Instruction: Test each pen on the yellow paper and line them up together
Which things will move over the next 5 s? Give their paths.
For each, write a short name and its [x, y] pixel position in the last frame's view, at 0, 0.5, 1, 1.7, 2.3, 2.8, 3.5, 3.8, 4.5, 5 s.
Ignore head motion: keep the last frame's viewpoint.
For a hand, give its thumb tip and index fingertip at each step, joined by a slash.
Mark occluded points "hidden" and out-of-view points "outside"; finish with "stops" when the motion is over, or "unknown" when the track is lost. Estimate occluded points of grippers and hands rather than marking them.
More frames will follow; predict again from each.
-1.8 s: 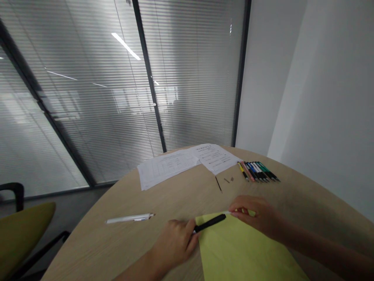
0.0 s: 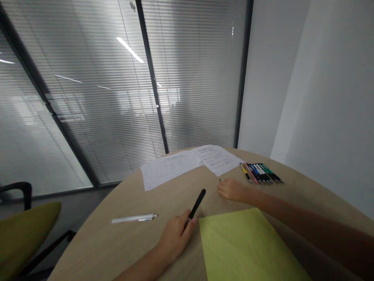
black click pen: [196, 207] [202, 217] [203, 221] [194, 209] [201, 216] [205, 221] [208, 223] [210, 225] [206, 217] [208, 221]
thin black ink refill: [221, 185] [233, 186] [243, 196] hidden hidden hidden hidden hidden hidden hidden
small pen spring: [230, 182] [230, 182] [230, 182] [230, 182] [231, 192] [232, 205] [230, 210] [231, 211] hidden hidden
silver pen tip cone: [235, 180] [235, 180] [235, 180] [235, 180] [235, 180] [235, 180] [235, 180] [235, 180] [235, 180] [230, 193]
left hand: [193, 218]/[194, 222] [198, 228]/[197, 231] [198, 231]/[197, 234] [194, 220]/[194, 224] [197, 227]/[195, 231] [198, 232]/[197, 233] [200, 234]/[197, 237] [201, 236]/[198, 238] [198, 229]/[196, 233] [199, 233]/[197, 236]
right hand: [222, 191]/[222, 194] [239, 180]/[240, 180] [245, 194]/[246, 193] [231, 181]/[231, 181] [224, 181]/[223, 182] [236, 204]/[239, 204] [233, 209]/[236, 210] [232, 211]/[232, 213] [237, 180]/[231, 177] [229, 195]/[228, 193]

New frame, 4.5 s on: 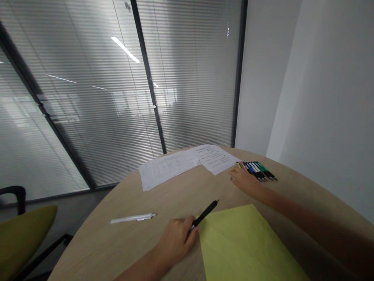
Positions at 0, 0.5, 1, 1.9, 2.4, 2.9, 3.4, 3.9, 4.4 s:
black click pen: [203, 215] [205, 219] [206, 222] [209, 224] [209, 223] [212, 229] stops
silver pen tip cone: [231, 180] [226, 190] [228, 208] [230, 212] [229, 213] [231, 221] [230, 217] [232, 217] [232, 221]
left hand: [196, 227]/[194, 231] [197, 231]/[195, 234] [197, 232]/[195, 234] [199, 233]/[196, 234] [199, 233]/[196, 234] [201, 236]/[197, 237] stops
right hand: [234, 178]/[228, 176] [226, 193]/[224, 191] [230, 211]/[227, 210] [232, 211]/[229, 214] [232, 212]/[229, 214] [230, 219]/[235, 228] [237, 224]/[228, 215] [233, 221]/[225, 212] [230, 216]/[235, 224]

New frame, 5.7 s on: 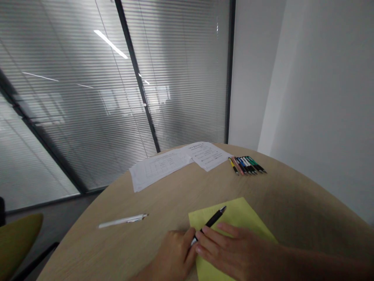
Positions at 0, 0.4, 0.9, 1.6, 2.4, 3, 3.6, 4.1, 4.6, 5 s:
black click pen: [207, 226] [218, 239] [239, 187] [252, 189] [234, 184] [241, 197] [237, 194] [237, 195] [237, 193] [243, 183]
silver pen tip cone: [224, 209] [241, 215] [225, 168] [252, 214] [217, 193] hidden hidden hidden hidden [229, 197]
left hand: [199, 244]/[197, 249] [209, 270]/[206, 262] [208, 272]/[221, 247] [208, 273]/[221, 250] [210, 272]/[220, 246] [210, 275]/[220, 246] [209, 270]/[220, 247] [209, 274]/[221, 246] [210, 275]/[221, 247] [208, 269]/[219, 246]
right hand: [215, 269]/[198, 250] [218, 256]/[201, 248] [230, 177]/[224, 179] [245, 159]/[258, 177] [235, 169]/[228, 184] [217, 198]/[219, 199] [220, 199]/[225, 201] [221, 200]/[225, 202] [221, 200]/[226, 203] [230, 176]/[230, 189]

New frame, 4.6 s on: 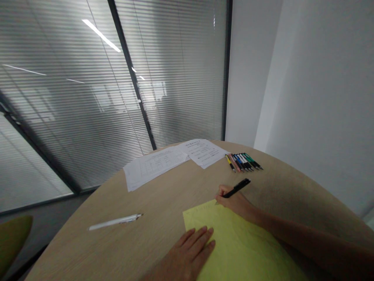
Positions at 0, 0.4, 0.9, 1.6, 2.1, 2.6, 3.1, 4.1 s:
black click pen: [234, 190] [239, 180] [242, 179] [252, 177] [254, 172] [248, 168] [244, 171] [242, 169]
silver pen tip cone: hidden [226, 194] [253, 199] [252, 199] [256, 196] [261, 185] [256, 181] [245, 188]
left hand: [206, 273]/[218, 245] [205, 267]/[216, 244] [192, 248]/[188, 204] [186, 232]/[182, 204] stops
right hand: [218, 198]/[223, 200] [226, 173]/[226, 186] [231, 166]/[227, 163] [246, 150]/[256, 166] [256, 140]/[257, 160] [246, 167]/[242, 160] [237, 167]/[236, 164] [237, 148]/[243, 162]

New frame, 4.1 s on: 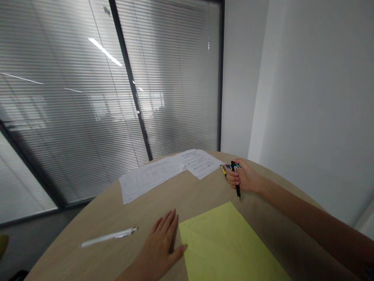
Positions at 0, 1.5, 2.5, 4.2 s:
black click pen: [237, 180] [233, 183] [223, 172] [221, 173]
silver pen tip cone: [240, 199] [239, 200] hidden [224, 181]
right hand: [232, 160]/[238, 173] [226, 174]/[227, 173] [221, 173]/[220, 168] [225, 171]/[226, 174]

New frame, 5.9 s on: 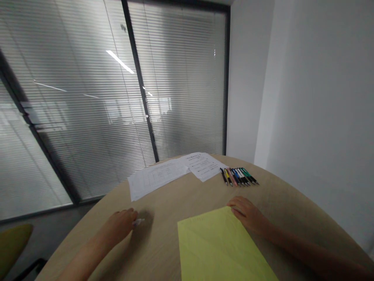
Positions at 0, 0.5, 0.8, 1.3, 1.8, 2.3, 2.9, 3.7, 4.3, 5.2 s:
white click pen: hidden [147, 209] [145, 215] [137, 220] [138, 221] [139, 221] [142, 220] [166, 233] [174, 234] [199, 214]
right hand: [233, 209]/[228, 209] [234, 207]/[229, 208] [234, 206]/[230, 208] [234, 207]/[230, 209] [234, 208]/[230, 210] [234, 209]/[230, 211] [233, 209]/[229, 211] [190, 254]/[184, 247] [181, 265]/[184, 260] [200, 231]/[205, 232]

